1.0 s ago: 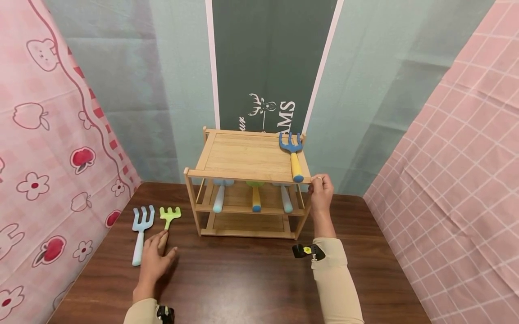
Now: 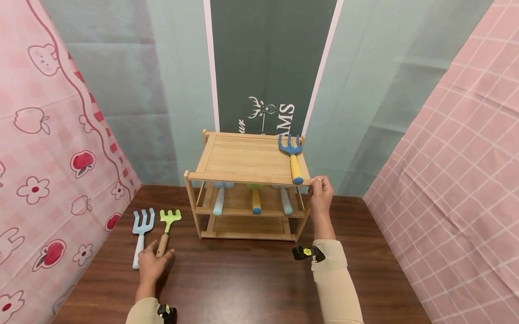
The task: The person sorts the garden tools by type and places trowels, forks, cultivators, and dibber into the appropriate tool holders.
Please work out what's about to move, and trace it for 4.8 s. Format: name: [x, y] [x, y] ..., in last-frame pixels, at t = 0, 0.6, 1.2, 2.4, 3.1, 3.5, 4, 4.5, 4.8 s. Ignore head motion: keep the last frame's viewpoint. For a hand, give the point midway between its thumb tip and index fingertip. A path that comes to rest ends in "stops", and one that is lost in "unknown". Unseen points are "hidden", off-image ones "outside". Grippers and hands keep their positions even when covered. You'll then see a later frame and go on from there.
green hand rake with wooden handle: [166, 230] [166, 230] [166, 230] [165, 232] [164, 229] [161, 225] [155, 216] [156, 208] [156, 204]
left hand: [164, 249] [163, 249] [162, 252] [157, 248] [158, 246] [154, 243] [150, 237] [150, 230] [152, 226]

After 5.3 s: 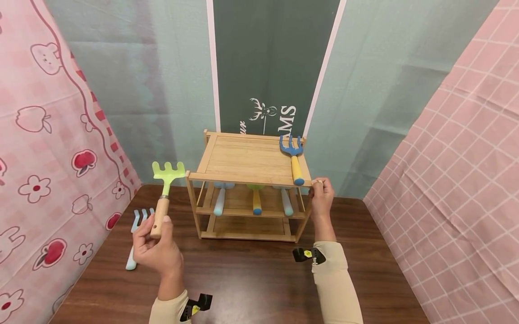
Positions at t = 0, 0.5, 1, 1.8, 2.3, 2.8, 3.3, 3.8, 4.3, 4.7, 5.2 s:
green hand rake with wooden handle: [164, 197] [172, 190] [188, 184] [215, 177] [228, 169] [241, 163] [248, 157] [246, 157] [253, 156] [257, 156] [257, 156]
left hand: [161, 220] [169, 213] [184, 205] [210, 196] [223, 188] [239, 175] [247, 166] [251, 160] [260, 160] [268, 166] [268, 171]

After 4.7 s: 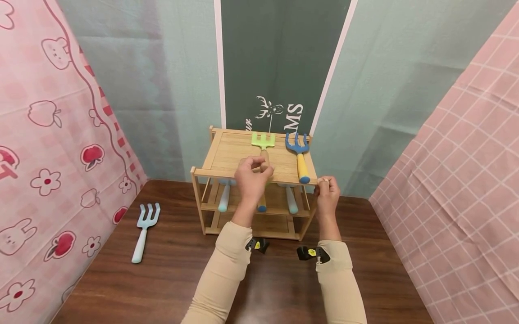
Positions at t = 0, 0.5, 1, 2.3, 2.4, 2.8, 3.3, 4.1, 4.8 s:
left hand: [274, 163] [274, 167] [274, 169] [267, 205] [265, 207] [258, 216] [244, 221] [218, 231] [193, 236]

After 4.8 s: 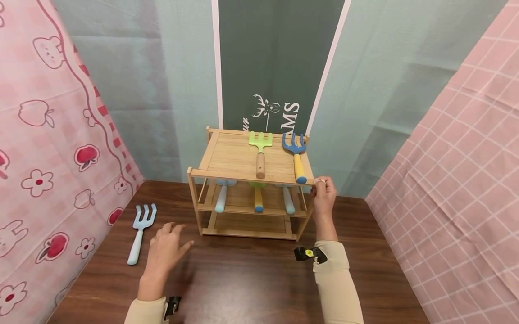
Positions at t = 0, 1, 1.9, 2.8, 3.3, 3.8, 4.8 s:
left hand: [190, 237] [167, 242] [150, 245] [137, 251] [135, 256] stops

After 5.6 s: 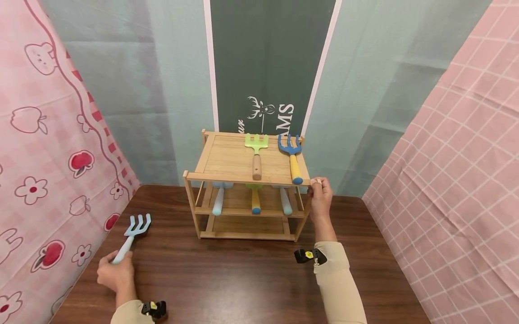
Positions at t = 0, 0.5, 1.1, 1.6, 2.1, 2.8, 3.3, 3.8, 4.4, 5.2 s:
light blue hand rake: [131, 238] [131, 234] [134, 232] [142, 220] [143, 210] [145, 196] [149, 186] [165, 177] [184, 168] [200, 157]
left hand: [120, 255] [122, 251] [125, 248] [133, 237] [133, 230] [135, 216] [141, 205] [158, 196] [178, 186] [197, 168]

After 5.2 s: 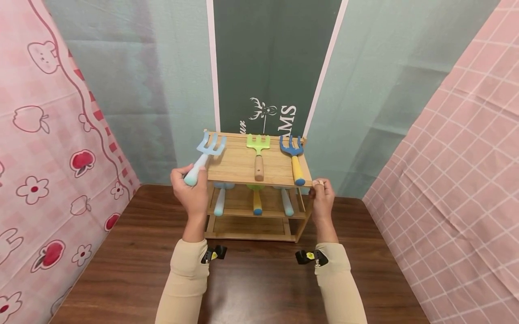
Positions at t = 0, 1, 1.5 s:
light blue hand rake: [204, 157] [213, 153] [216, 154]
left hand: [200, 169] [213, 161] [215, 165]

